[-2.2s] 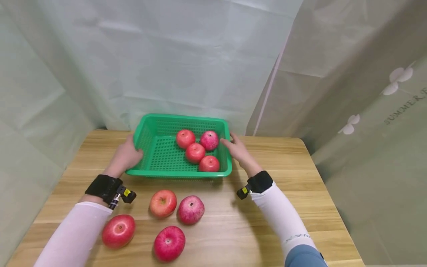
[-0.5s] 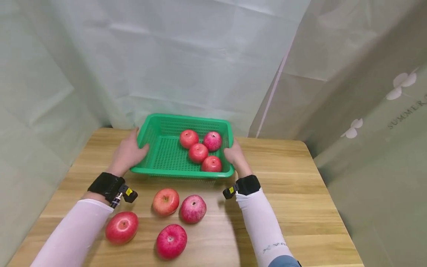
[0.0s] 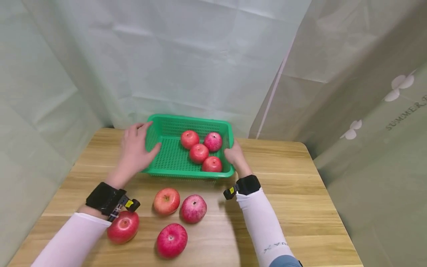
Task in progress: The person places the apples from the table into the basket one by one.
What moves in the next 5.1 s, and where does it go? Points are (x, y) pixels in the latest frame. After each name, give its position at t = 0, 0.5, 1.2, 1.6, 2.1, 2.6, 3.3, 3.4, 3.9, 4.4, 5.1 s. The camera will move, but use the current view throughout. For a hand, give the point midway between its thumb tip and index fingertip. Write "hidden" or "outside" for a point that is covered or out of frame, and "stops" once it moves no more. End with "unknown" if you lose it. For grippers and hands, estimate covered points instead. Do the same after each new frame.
mottled pink-red apple: (193, 209) (193, 209) (193, 209) (195, 208) (195, 209) (195, 209) (195, 209) (195, 209) (200, 201) (191, 174) (184, 155)
left hand: (148, 134) (191, 190) (201, 212) (197, 214) (195, 215) (194, 216) (194, 215) (195, 215) (200, 206) (190, 176) (183, 154)

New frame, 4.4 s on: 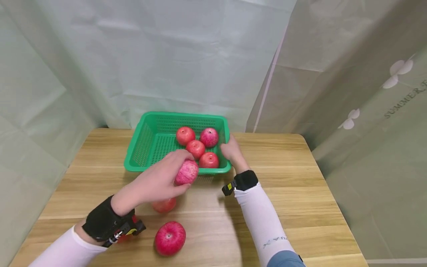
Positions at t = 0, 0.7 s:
mottled pink-red apple: (186, 172) (180, 152)
left hand: (185, 174) (177, 152)

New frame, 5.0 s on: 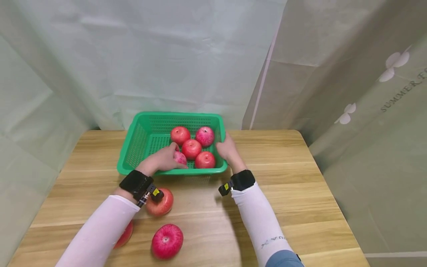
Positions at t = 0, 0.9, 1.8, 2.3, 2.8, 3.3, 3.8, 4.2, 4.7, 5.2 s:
left hand: (175, 160) (176, 157) (175, 153) (172, 149) (166, 148) (163, 151) (162, 160) (162, 161) (167, 173) (171, 193)

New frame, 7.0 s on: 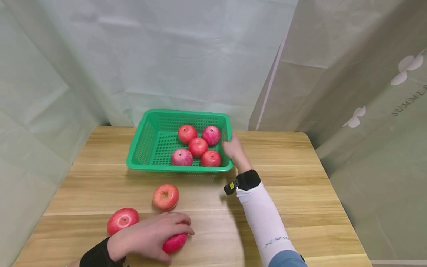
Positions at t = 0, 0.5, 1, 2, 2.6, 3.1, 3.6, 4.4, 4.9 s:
deep red apple: (172, 237) (172, 237) (173, 237) (170, 222) (164, 201) (164, 174) (164, 157) (164, 148) (166, 141)
left hand: (175, 250) (173, 250) (174, 249) (172, 229) (168, 208) (168, 182) (166, 160) (165, 150) (165, 142)

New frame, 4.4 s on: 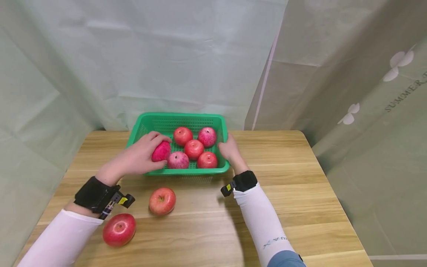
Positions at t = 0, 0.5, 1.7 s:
deep red apple: (159, 151) (161, 144) (166, 139)
left hand: (160, 153) (160, 145) (162, 139)

